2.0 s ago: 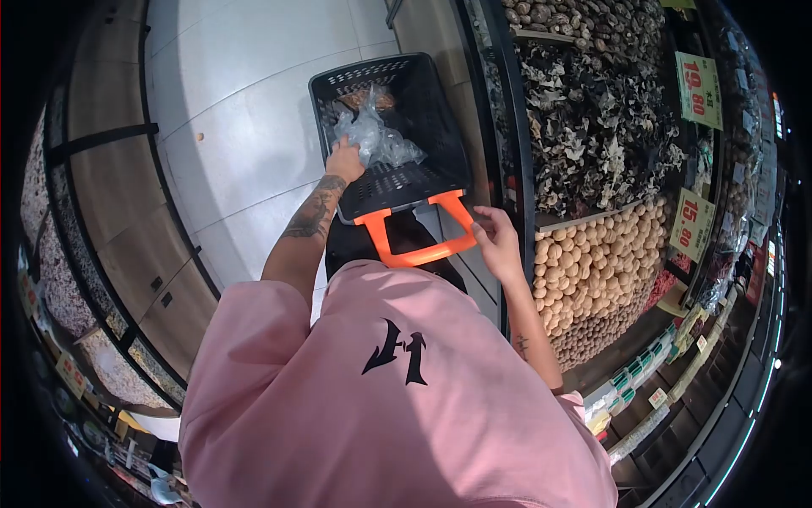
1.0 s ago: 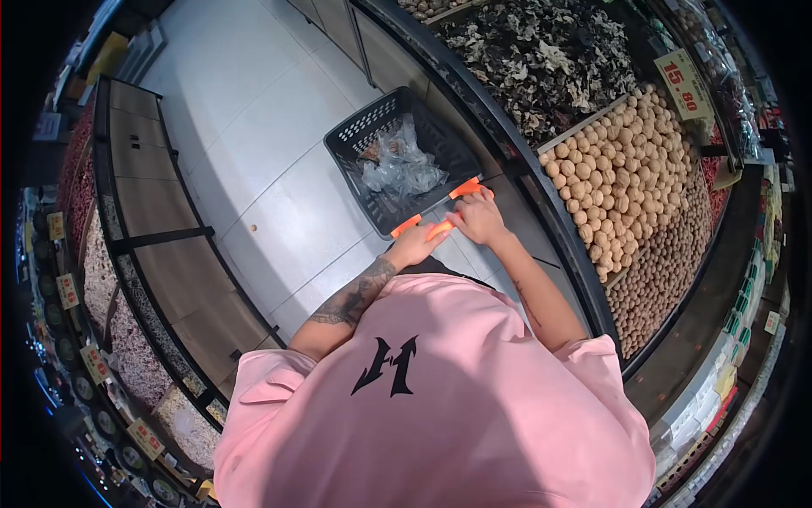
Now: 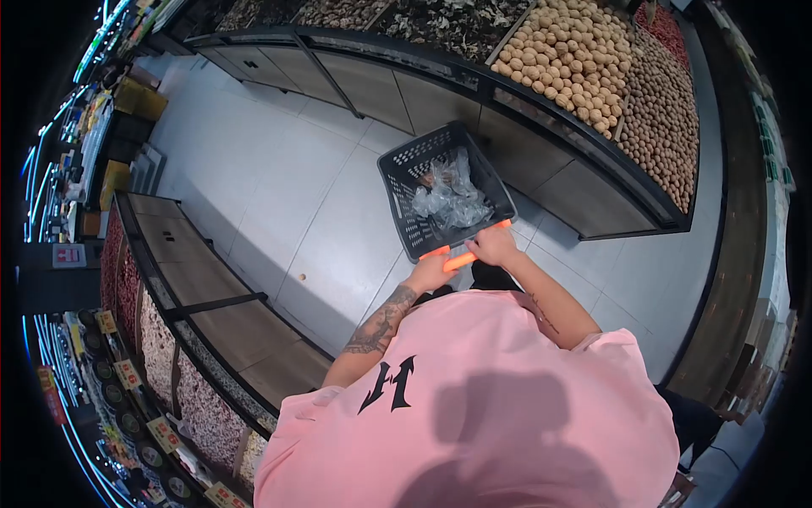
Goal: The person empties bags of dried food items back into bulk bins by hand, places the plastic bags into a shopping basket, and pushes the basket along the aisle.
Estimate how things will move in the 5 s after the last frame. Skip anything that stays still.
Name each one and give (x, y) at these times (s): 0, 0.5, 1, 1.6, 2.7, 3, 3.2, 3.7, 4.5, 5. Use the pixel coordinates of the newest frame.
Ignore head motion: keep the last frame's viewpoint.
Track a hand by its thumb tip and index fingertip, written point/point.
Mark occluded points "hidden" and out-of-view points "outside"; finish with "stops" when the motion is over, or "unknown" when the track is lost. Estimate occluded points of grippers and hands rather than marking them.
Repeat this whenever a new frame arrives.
black shopping basket with orange handle: (447, 193) (486, 255) (569, 303) (627, 306) (671, 296) (690, 275) (697, 258) (700, 207) (700, 143) (696, 112)
clear plastic bag of golden dried strips: (431, 178) (474, 232) (572, 284) (631, 289) (675, 276) (689, 258) (693, 238) (694, 187) (695, 134) (690, 103)
empty clear plastic bag: (450, 202) (476, 269) (568, 322) (634, 322) (675, 296) (693, 281) (701, 261) (706, 207) (710, 149) (702, 112)
left hand: (457, 275)/(450, 267) (466, 340)/(461, 329) (529, 362)/(530, 350) (593, 347)/(593, 341) (650, 326)/(651, 326) (677, 316)/(679, 312) (690, 301)/(692, 297) (705, 250)/(706, 248) (711, 171)/(708, 167) (706, 134)/(703, 131)
right hand: (468, 244)/(482, 249) (488, 327)/(494, 332) (550, 361)/(546, 364) (614, 354)/(610, 355) (664, 337)/(658, 342) (691, 319)/(688, 323) (704, 303)/(704, 304) (715, 252)/(713, 254) (718, 170)/(716, 176) (712, 138)/(710, 136)

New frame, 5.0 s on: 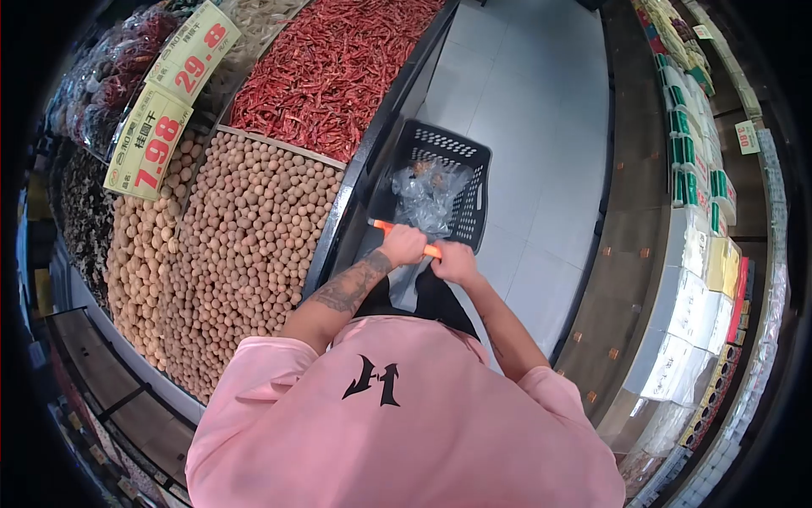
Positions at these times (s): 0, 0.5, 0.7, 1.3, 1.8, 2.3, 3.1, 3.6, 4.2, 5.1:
black shopping basket with orange handle: (434, 188) (450, 144) (455, 133) (472, 93) (475, 66) (447, 47) (393, 29) (372, 29) (331, 22) (288, 25)
clear plastic bag of golden dried strips: (425, 169) (471, 103) (479, 84) (474, 31) (487, 8) outside outside outside outside outside
empty clear plastic bag: (425, 199) (470, 129) (479, 107) (476, 47) (492, 21) outside outside outside outside outside
left hand: (422, 253)/(413, 248) (445, 163)/(439, 158) (455, 138)/(449, 134) (480, 76)/(476, 73) (504, 45)/(499, 43) (513, 19)/(507, 18) outside outside outside outside
right hand: (435, 261)/(437, 252) (458, 169)/(461, 165) (466, 145)/(470, 141) (490, 80)/(495, 80) (513, 47)/(516, 44) (514, 19)/(512, 15) outside outside outside outside

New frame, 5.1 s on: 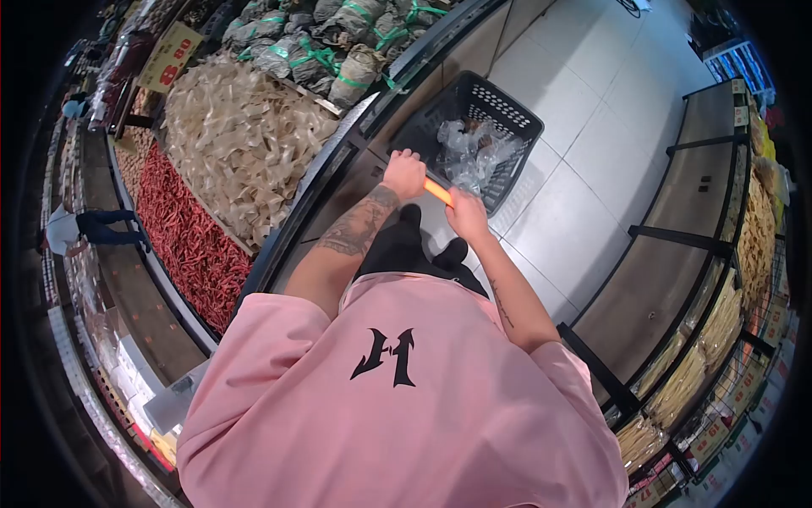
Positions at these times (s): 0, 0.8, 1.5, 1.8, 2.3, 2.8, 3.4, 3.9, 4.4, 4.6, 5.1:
black shopping basket with orange handle: (469, 144) (511, 99) (525, 76) (534, 66) (547, 51) stops
clear plastic bag of golden dried strips: (475, 127) (504, 43) (553, 23) (573, 12) (529, 69) (529, 69) (529, 69) (529, 69) (528, 69) (528, 72) (524, 57)
empty clear plastic bag: (472, 156) (502, 66) (551, 42) (572, 29) (523, 91) (523, 91) (523, 91) (535, 84) (534, 57) stops
left hand: (419, 181)/(416, 175) (482, 98)/(482, 94) (516, 58)/(516, 54) (548, 36)/(548, 27) outside outside outside outside outside outside outside
right hand: (449, 208)/(454, 200) (514, 120)/(514, 110) (546, 81)/(544, 76) (559, 62)/(558, 59) (560, 19)/(559, 26) (563, 44)/(563, 45) (540, 38)/(545, 37) (519, 68)/(517, 69) (542, 54)/(544, 53) (537, 57)/(535, 60) (554, 30)/(551, 33)

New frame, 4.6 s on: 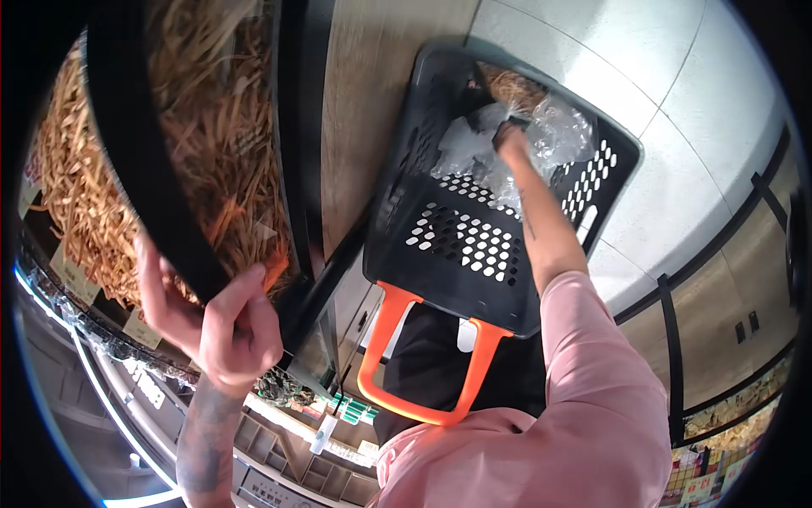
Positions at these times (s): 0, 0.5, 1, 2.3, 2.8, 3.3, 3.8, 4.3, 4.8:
clear plastic bag of golden dried strips: (513, 95) (459, 195) (556, 218) (160, 473) (130, 463) (97, 435) (107, 384) (111, 422) (109, 309)
left hand: (232, 291)/(248, 272) (229, 307)/(228, 309) (230, 336)/(220, 340) (140, 471)/(127, 460) (155, 487)/(139, 474) (129, 473)/(114, 460) (128, 474)/(114, 445) unknown
right hand: (501, 135)/(502, 133) (474, 234)/(472, 231) (522, 352)/(522, 335) unknown

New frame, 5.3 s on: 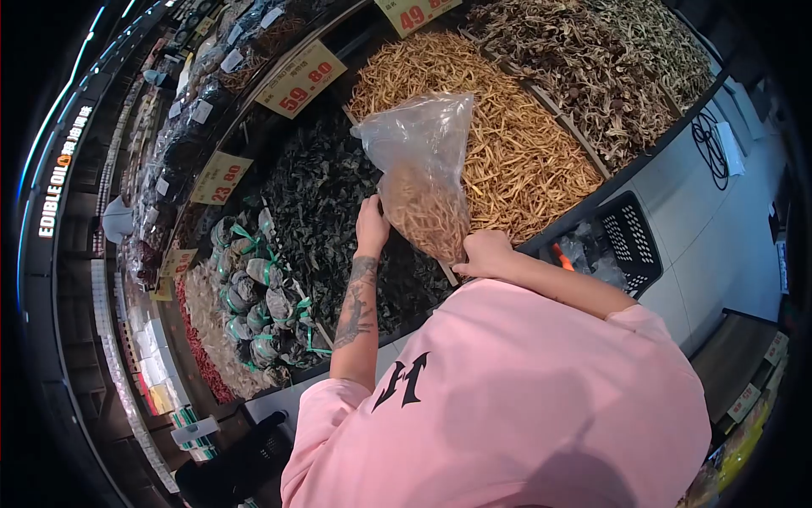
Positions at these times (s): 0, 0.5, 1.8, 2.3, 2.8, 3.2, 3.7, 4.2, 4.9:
clear plastic bag of golden dried strips: (421, 175) (425, 161) (436, 54) (455, 68) (408, 74) (349, 104) (372, 106) (448, 158) (454, 131)
left hand: (385, 210)/(383, 197) (383, 205)/(379, 202) (274, 15)/(274, 14) (302, 44)/(305, 34) (199, 38)/(199, 28) (191, 46)/(190, 30) (276, 17)/outside (310, 57)/(309, 39) (282, 63)/(285, 56)
right hand: (458, 270)/(476, 257) (446, 213)/(453, 233) outside outside (548, 8)/outside (470, 160)/(466, 127) (459, 197)/(484, 129) (585, 156)/(575, 149) (572, 44)/(583, 54)

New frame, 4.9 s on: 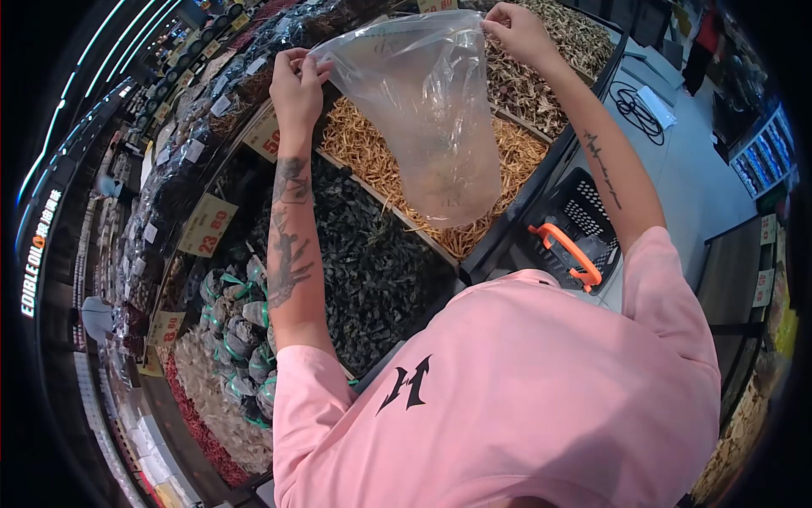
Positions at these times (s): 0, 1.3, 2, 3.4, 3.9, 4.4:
clear plastic bag of golden dried strips: (425, 112) (545, 243) (631, 203) (590, 184) (590, 184) hidden
clear plastic bag of dark dried food: hidden (552, 225) (552, 225) (551, 227) (569, 227) (594, 155)
left hand: (311, 55)/(309, 54) (546, 237)/(544, 214) (572, 169)/(572, 140) (546, 179)/(550, 146) (552, 173)/(556, 146) (556, 167)/(559, 141)
right hand: (486, 21)/(494, 26) (559, 226)/(552, 213) (629, 208)/(637, 202) (541, 227)/(541, 230) (566, 214)/(567, 223) (613, 132)/(619, 145)

